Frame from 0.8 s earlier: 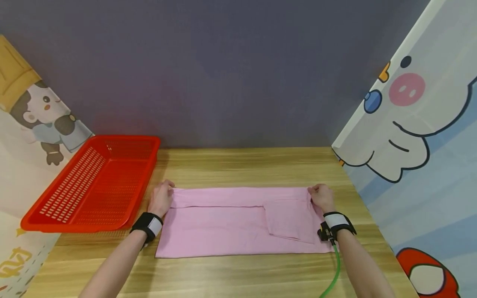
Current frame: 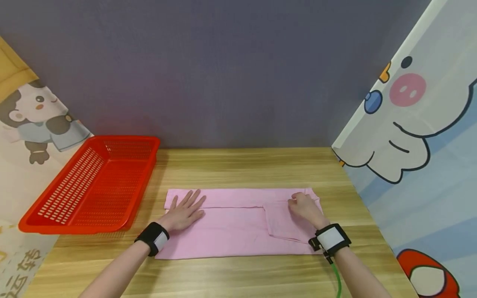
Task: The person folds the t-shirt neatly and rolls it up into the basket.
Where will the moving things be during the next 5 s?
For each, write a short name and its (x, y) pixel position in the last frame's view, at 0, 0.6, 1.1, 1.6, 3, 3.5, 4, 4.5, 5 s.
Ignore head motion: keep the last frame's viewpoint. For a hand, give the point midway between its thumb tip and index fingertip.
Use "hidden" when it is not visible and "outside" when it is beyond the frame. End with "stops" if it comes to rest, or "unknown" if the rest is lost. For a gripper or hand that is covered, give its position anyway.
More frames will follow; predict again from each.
pink t-shirt: (243, 221) (243, 221) (244, 219) (245, 216) (241, 211) (239, 210) (236, 210) (239, 210) (241, 210)
left hand: (205, 206) (206, 210) (199, 216) (201, 216) (220, 229) (224, 235) (228, 240) (234, 242) (241, 242)
right hand: (295, 205) (288, 212) (287, 210) (286, 209) (264, 183) (259, 180) (251, 178) (245, 177) (240, 177)

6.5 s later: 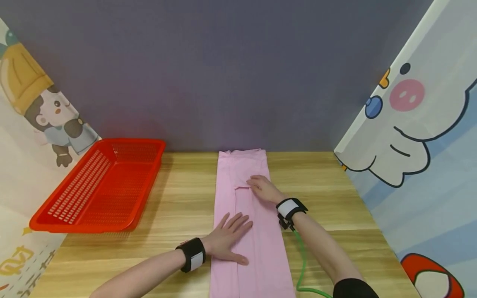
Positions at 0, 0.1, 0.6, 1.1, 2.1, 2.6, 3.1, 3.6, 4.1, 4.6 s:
left hand: (251, 243) (248, 244) (228, 258) (224, 272) outside (227, 297) (231, 287) (237, 294) (235, 288) (233, 293)
right hand: (252, 185) (255, 190) (270, 223) (273, 249) (280, 288) outside (278, 294) (279, 293) (271, 295) (274, 287)

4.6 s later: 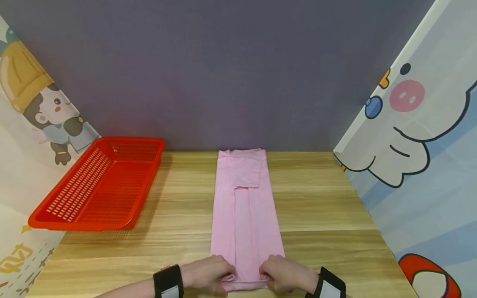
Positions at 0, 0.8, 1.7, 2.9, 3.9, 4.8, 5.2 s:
left hand: (231, 292) (234, 286) (242, 286) (235, 284) (237, 277) (237, 271) (239, 266)
right hand: (272, 287) (268, 285) (261, 275) (262, 277) (257, 277) stops

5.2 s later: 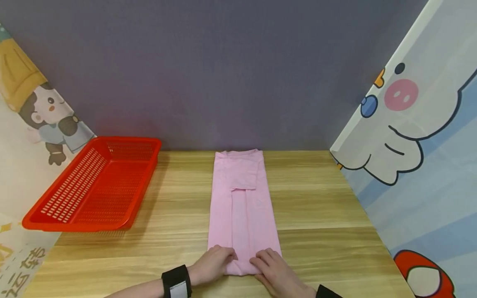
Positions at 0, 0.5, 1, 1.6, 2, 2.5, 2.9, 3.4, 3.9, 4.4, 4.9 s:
left hand: (237, 265) (234, 269) (236, 275) (235, 267) (234, 267) (227, 264) (223, 261) (225, 257) (224, 254) (226, 253) (229, 258)
right hand: (254, 272) (253, 273) (253, 271) (256, 269) (257, 267) (256, 261) (258, 259) (259, 255) stops

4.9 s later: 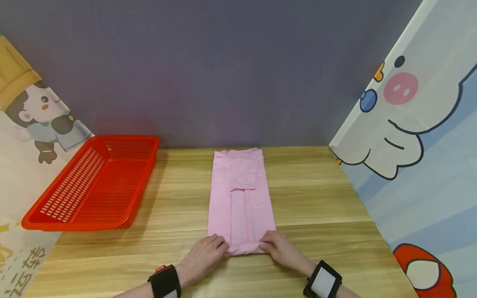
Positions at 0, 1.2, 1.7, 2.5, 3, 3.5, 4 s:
left hand: (229, 255) (227, 247) (227, 251) (228, 248) (228, 242) (228, 242) (224, 247)

